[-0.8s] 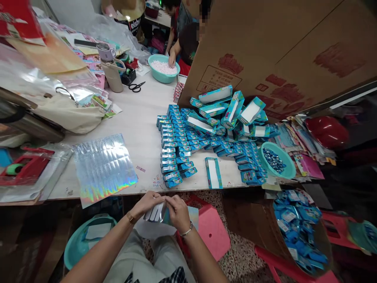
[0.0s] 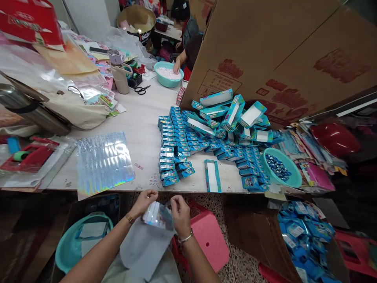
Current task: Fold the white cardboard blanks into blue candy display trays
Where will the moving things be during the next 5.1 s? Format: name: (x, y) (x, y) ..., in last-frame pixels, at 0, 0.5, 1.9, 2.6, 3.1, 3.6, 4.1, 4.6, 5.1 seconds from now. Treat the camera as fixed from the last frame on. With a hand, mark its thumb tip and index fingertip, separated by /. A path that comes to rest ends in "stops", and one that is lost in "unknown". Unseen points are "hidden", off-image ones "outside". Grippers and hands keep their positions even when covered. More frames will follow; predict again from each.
holographic sticker sheet with white backing: (151, 234) (151, 222) (155, 193) (130, 175) (135, 202) (149, 196) (160, 192) (166, 191) (167, 204)
row of small blue candy boxes: (168, 167) (168, 167) (165, 167) (148, 152) stops
left hand: (161, 196)/(160, 197) (162, 187)/(159, 195) (165, 181)/(162, 160) (142, 160)/(146, 148) (151, 182)/(150, 167) unknown
right hand: (174, 201)/(171, 202) (171, 183)/(170, 185) (164, 181)/(176, 163) (138, 162)/(160, 153) (184, 159)/(194, 154) (189, 156)/(191, 157) (188, 174)/(197, 171) (189, 166)/(188, 169) (178, 192)/(177, 185)

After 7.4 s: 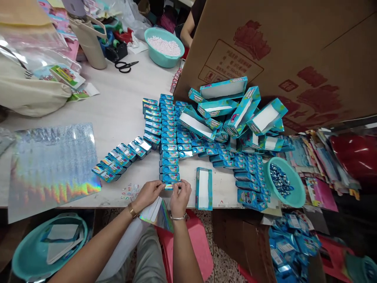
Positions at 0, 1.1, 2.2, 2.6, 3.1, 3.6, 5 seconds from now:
holographic sticker sheet with white backing: (144, 224) (128, 266) (139, 216) (145, 219) (126, 251) (123, 247) (141, 205)
left hand: (166, 185)/(163, 192) (146, 213)/(144, 219) (160, 176)/(156, 184) (162, 175)/(159, 181) (150, 192)/(149, 201) (146, 202)/(143, 211) (162, 167)/(157, 176)
right hand: (178, 185)/(176, 186) (157, 217)/(150, 211) (174, 176)/(173, 177) (175, 174)/(177, 175) (157, 214)/(156, 205) (155, 215)/(147, 207) (174, 166)/(172, 168)

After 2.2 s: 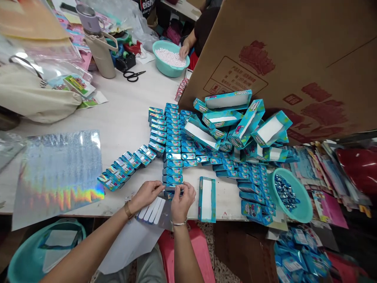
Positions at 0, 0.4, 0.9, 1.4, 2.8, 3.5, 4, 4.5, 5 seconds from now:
holographic sticker sheet with white backing: (143, 230) (148, 232) (130, 268) (127, 264) (146, 217) (135, 257) outside outside (119, 262)
left hand: (165, 187)/(161, 194) (166, 185)/(163, 191) (155, 204)/(153, 213) (151, 216)/(148, 225) (167, 178)/(162, 186) (153, 194)/(153, 206) (142, 231)/(145, 228) (141, 228)/(144, 217) (148, 200)/(151, 197)
right hand: (179, 187)/(178, 188) (179, 184)/(181, 185) (162, 229)/(161, 218) (159, 229)/(152, 220) (178, 177)/(177, 179) (172, 207)/(170, 200) (149, 239)/(142, 231) (148, 241)/(141, 235) (162, 213)/(158, 216)

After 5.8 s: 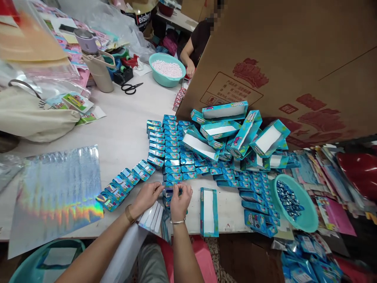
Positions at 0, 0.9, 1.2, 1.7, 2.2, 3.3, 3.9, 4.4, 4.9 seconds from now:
holographic sticker sheet with white backing: (138, 238) (139, 264) outside outside (107, 282) (156, 225) (156, 230) (131, 273) outside
small holographic sticker: hidden hidden hidden hidden (159, 215) (170, 176) (169, 178) hidden hidden
left hand: (165, 187)/(162, 194) (157, 194)/(156, 203) (140, 225)/(142, 223) (142, 233)/(139, 243) (147, 229)/(154, 208) (166, 174)/(164, 182) (165, 178)/(163, 186) (156, 203)/(157, 203) (145, 239)/(137, 252)
right hand: (177, 185)/(176, 188) (175, 197)/(176, 189) (149, 244)/(147, 236) (151, 248)/(143, 239) (168, 213)/(167, 216) (178, 173)/(177, 176) (177, 174)/(178, 173) (165, 217)/(164, 206) (158, 248)/(149, 243)

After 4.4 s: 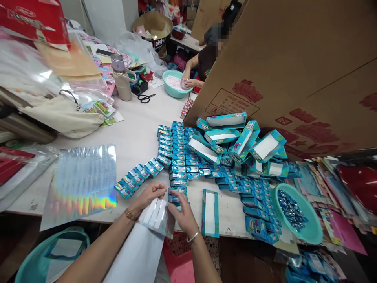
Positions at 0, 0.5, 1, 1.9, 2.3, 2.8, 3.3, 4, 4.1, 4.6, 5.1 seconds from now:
holographic sticker sheet with white backing: (145, 240) (156, 239) (155, 244) (155, 231) (155, 231) (156, 226) (156, 223) (137, 247) (136, 245) stops
small holographic sticker: hidden hidden (164, 217) (176, 168) (176, 167) (176, 168) hidden hidden hidden hidden hidden
left hand: (166, 189)/(166, 192) (158, 214)/(151, 225) (159, 207)/(158, 213) (172, 167)/(169, 172) (172, 165)/(170, 170) (171, 168)/(170, 171) (166, 187)/(164, 192) unknown
right hand: (173, 202)/(172, 194) (168, 223)/(161, 218) (171, 212)/(168, 215) (182, 166)/(181, 169) (183, 165)/(182, 167) (183, 167)/(184, 165) (172, 193)/(171, 184) outside unknown

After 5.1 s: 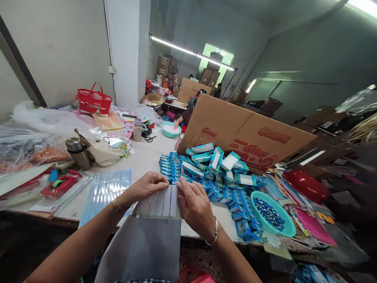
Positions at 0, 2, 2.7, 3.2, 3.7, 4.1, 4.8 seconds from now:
holographic sticker sheet with white backing: (149, 237) hidden (97, 207) stops
small holographic sticker: (174, 200) (166, 187) (168, 160) (164, 152) (170, 148) (170, 151) (171, 153)
right hand: (182, 196)/(181, 177) (167, 181)/(176, 167) (174, 156)/(179, 146) (170, 148)/(176, 143) (174, 147)/(176, 141) (174, 150)/(175, 144) (176, 151)/(176, 144)

